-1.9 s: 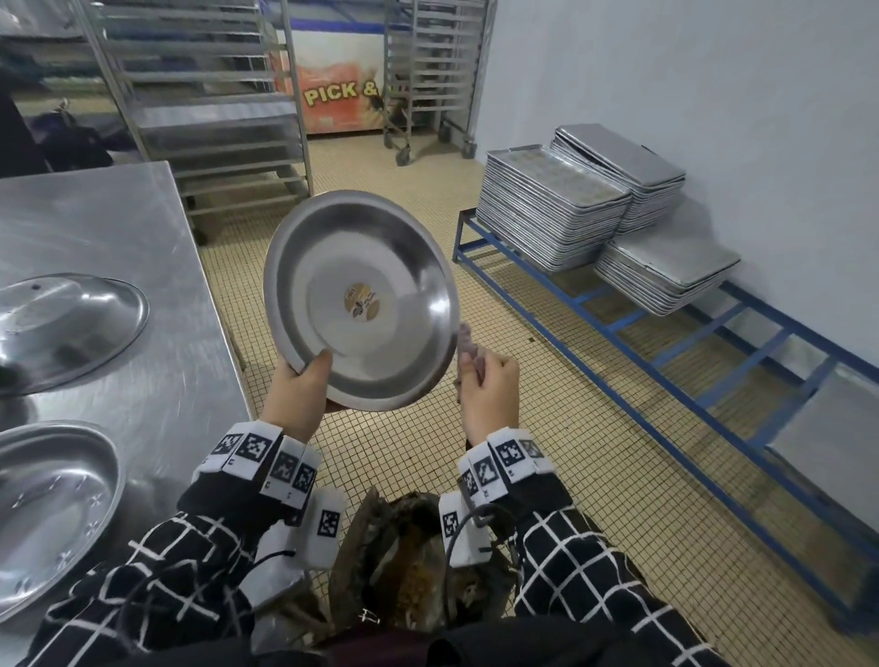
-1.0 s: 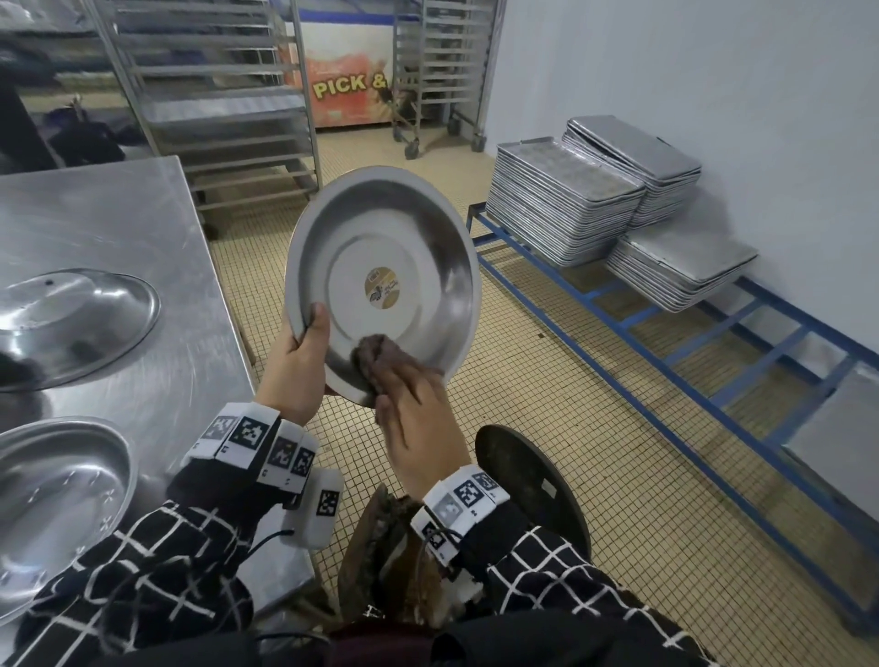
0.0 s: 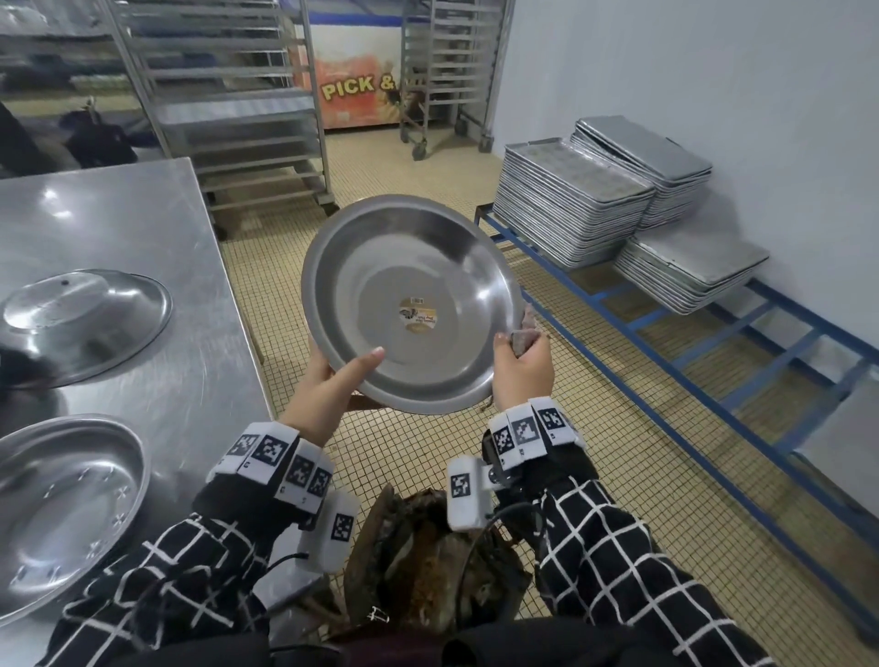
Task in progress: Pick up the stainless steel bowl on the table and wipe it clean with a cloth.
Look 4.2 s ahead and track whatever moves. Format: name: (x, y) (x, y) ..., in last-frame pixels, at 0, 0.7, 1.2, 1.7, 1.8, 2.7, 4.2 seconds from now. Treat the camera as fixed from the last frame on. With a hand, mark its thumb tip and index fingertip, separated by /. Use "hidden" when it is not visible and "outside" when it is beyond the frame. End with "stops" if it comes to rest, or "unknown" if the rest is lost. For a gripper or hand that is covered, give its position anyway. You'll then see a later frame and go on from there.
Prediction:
shallow steel bowl with gold sticker: (413, 304) (398, 328) (385, 324) (404, 337) (409, 358) (360, 290) (394, 369)
gray-brown cloth: (526, 334) (375, 384) (402, 390) (493, 316) (504, 316) (471, 365) (485, 301)
left hand: (384, 355)/(373, 338) (341, 333)/(355, 341) (326, 325)/(334, 320) (335, 326)/(353, 340) (339, 331)/(357, 348) (326, 331)/(325, 323) (321, 332)/(344, 357)
right hand: (502, 333)/(510, 336) (358, 436)/(362, 378) (396, 423)/(387, 403) (480, 346)/(497, 314) (492, 328)/(501, 318) (483, 345)/(473, 349) (469, 321)/(479, 323)

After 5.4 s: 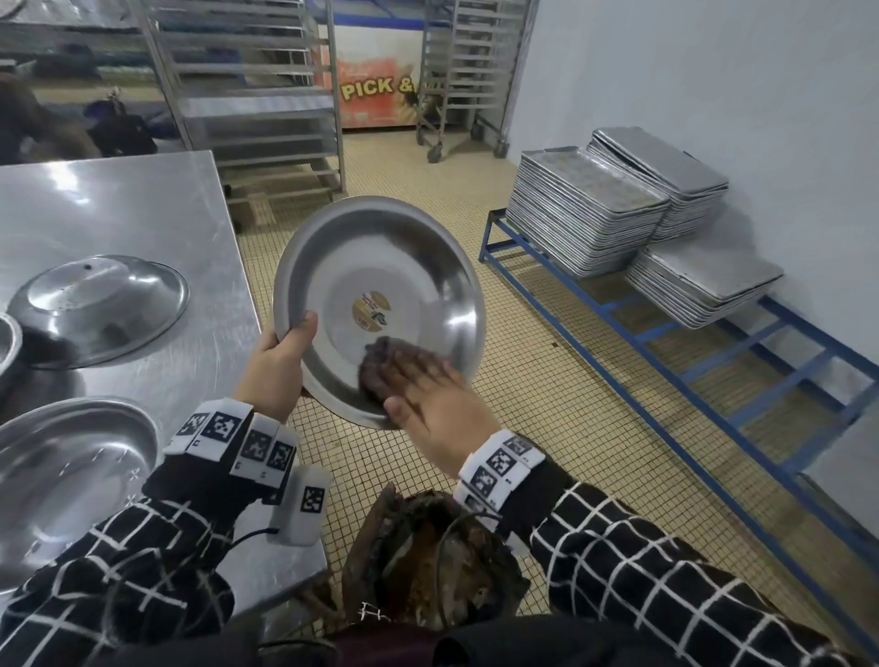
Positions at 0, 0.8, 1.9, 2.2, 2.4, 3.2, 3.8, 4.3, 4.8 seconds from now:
shallow steel bowl with gold sticker: (379, 311) (406, 344) (433, 360) (426, 372) (418, 341) (414, 322) (417, 334) (410, 300) (416, 341)
gray-brown cloth: (389, 364) (468, 322) (533, 308) (529, 331) (529, 344) (523, 328) (527, 306) (515, 326) (527, 327)
left hand: (313, 311)/(316, 311) (344, 327)/(361, 331) (349, 316)/(382, 332) (336, 315)/(369, 336) (333, 320)/(363, 324) (333, 312)/(369, 326) (327, 297)/(362, 307) (366, 330)/(390, 341) (339, 314)/(365, 329)
right hand: (392, 396)/(382, 358) (469, 360)/(474, 310) (518, 316)/(516, 323) (521, 329)/(515, 331) (519, 343)/(515, 349) (510, 329)/(510, 333) (505, 307)/(505, 307) (500, 323)/(502, 328) (507, 330)/(510, 325)

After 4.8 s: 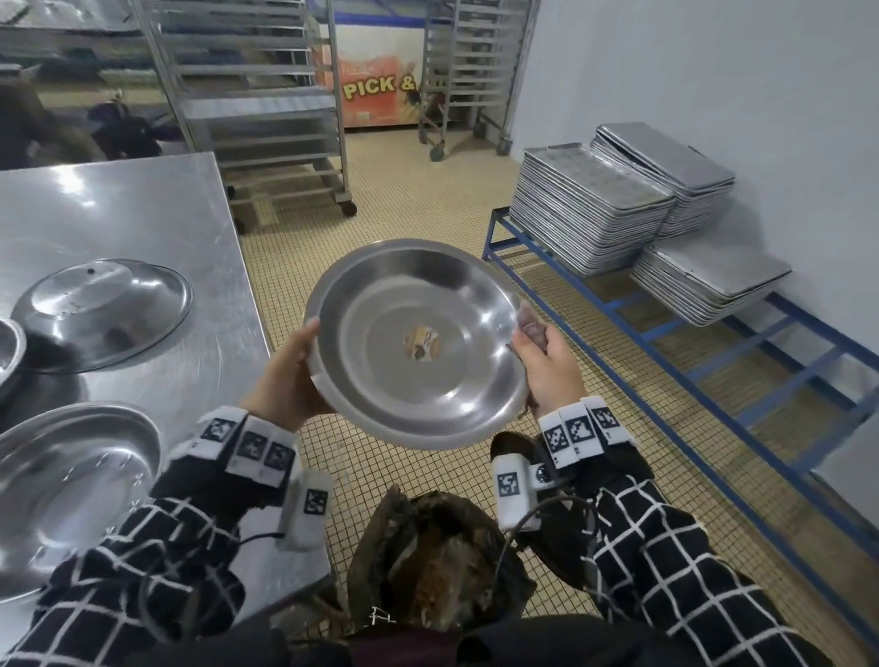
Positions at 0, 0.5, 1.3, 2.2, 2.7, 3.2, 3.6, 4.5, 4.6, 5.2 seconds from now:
shallow steel bowl with gold sticker: (419, 344) (411, 326) (402, 344) (336, 305) (246, 337) (48, 462) outside hidden outside outside
gray-brown cloth: (532, 329) (525, 342) (518, 305) (333, 364) (386, 417) (271, 439) outside outside outside outside
left hand: (341, 318)/(368, 332) (337, 342)/(359, 347) (316, 317)/(344, 335) (276, 309)/(300, 321) (181, 343)/(228, 352) outside outside unknown
right hand: (511, 332)/(514, 327) (510, 336)/(510, 341) (505, 309)/(504, 308) (348, 386)/(337, 363) (397, 400)/(377, 417) (250, 444)/(264, 442) outside outside outside outside

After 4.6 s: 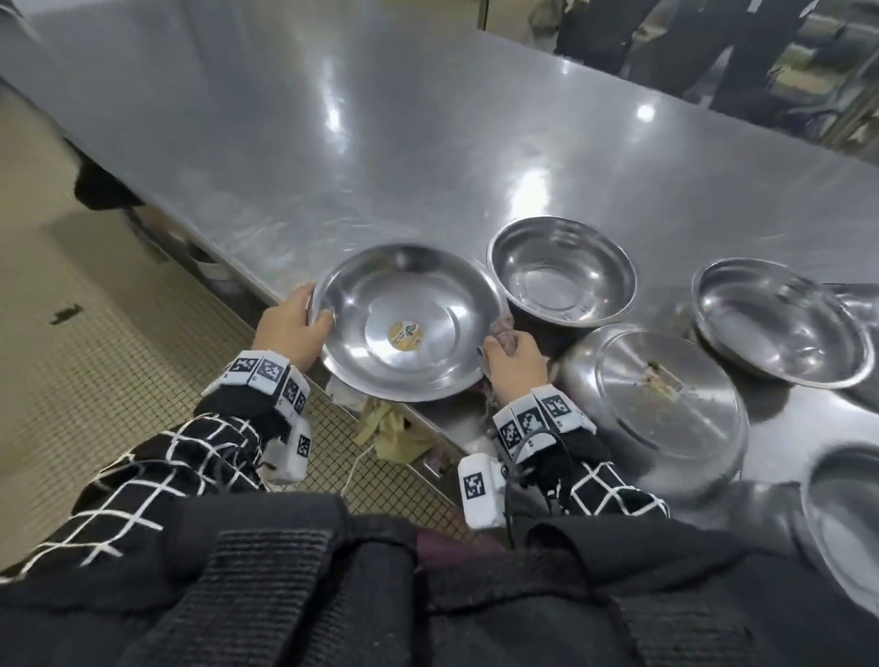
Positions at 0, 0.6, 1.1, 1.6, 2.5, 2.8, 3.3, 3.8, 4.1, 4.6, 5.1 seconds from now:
shallow steel bowl with gold sticker: (411, 322) (448, 286) (457, 279) (487, 282) hidden hidden hidden hidden hidden hidden hidden
gray-brown cloth: (501, 337) (542, 301) (583, 301) outside outside outside outside outside outside outside hidden
plain steel bowl: (864, 323) (864, 323) (864, 323) (864, 323) (878, 359) outside outside outside outside outside outside
left hand: (328, 312)/(330, 296) (375, 281)/(378, 276) (417, 260)/(411, 243) (807, 295)/(791, 284) outside/(859, 303) outside outside outside outside outside outside
right hand: (495, 337)/(498, 336) (532, 306)/(537, 309) (609, 279)/(597, 281) outside outside outside outside outside outside outside unknown

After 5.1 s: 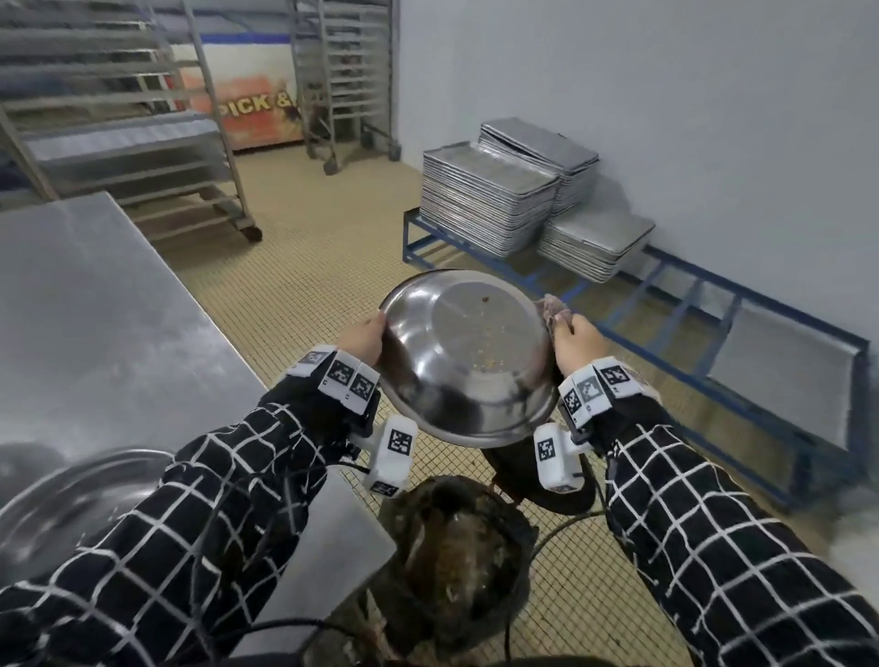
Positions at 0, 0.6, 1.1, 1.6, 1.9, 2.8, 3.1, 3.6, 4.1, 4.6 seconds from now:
gray-brown cloth: (555, 311) (489, 308) (492, 355) (444, 333) (494, 375) (477, 352) (490, 283) (481, 348) (517, 344) (466, 328)
plain steel bowl: (468, 358) (463, 361) (425, 354) (436, 357) (441, 357) (460, 331) (467, 330) (467, 339) (463, 358) (486, 381)
left hand: (391, 311)/(390, 335) (390, 332)/(390, 346) (367, 343)/(384, 352) (382, 337)/(399, 343) (388, 341)/(405, 346) (399, 315)/(423, 323) (406, 311)/(423, 312) (410, 328)/(435, 334) (400, 334)/(422, 338) (433, 331)/(451, 346)
right hand: (564, 316)/(562, 330) (506, 323)/(494, 303) (499, 355)/(485, 343) (468, 357)/(449, 332) (507, 383)/(495, 360) (476, 381)/(479, 338) (489, 310)/(498, 275) (480, 377)/(484, 334) (523, 359)/(520, 336) (482, 347)/(473, 322)

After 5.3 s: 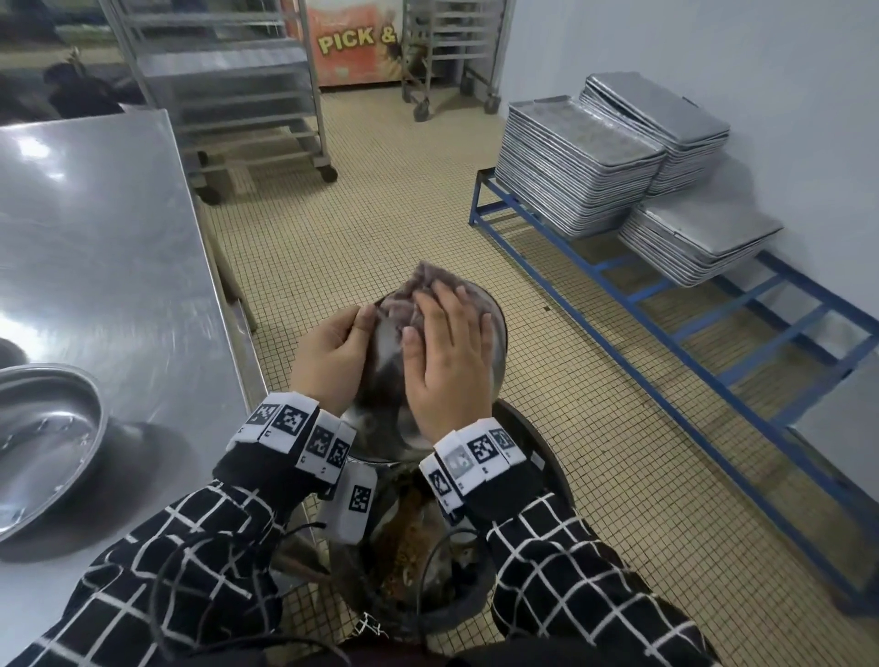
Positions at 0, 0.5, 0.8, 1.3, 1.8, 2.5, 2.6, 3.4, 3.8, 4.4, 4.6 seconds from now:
gray-brown cloth: (418, 293) (533, 340) (518, 344) (458, 339) (458, 321) (447, 309) (477, 305) (486, 358) (480, 349) (508, 347) (502, 362)
plain steel bowl: (409, 374) (430, 373) (435, 405) (426, 425) (430, 400) (426, 387) (433, 386) (443, 430) (433, 427) (441, 400) (436, 391)
left hand: (369, 304)/(384, 329) (349, 313)/(369, 338) (371, 351)/(383, 358) (410, 350)/(401, 379) (406, 317)/(410, 349) (401, 313)/(407, 349) (400, 314)/(402, 356) (426, 366)/(429, 363) (414, 352)/(413, 374) (387, 323)/(404, 351) (373, 321)/(389, 347)
right hand: (415, 329)/(423, 296) (531, 354)/(528, 335) (524, 348)/(513, 355) (471, 346)/(466, 340) (459, 353)/(468, 323) (450, 337)/(465, 299) (482, 322)/(496, 294) (486, 361)/(490, 374) (490, 362)/(490, 342) (517, 362)/(515, 340) (505, 382)/(511, 351)

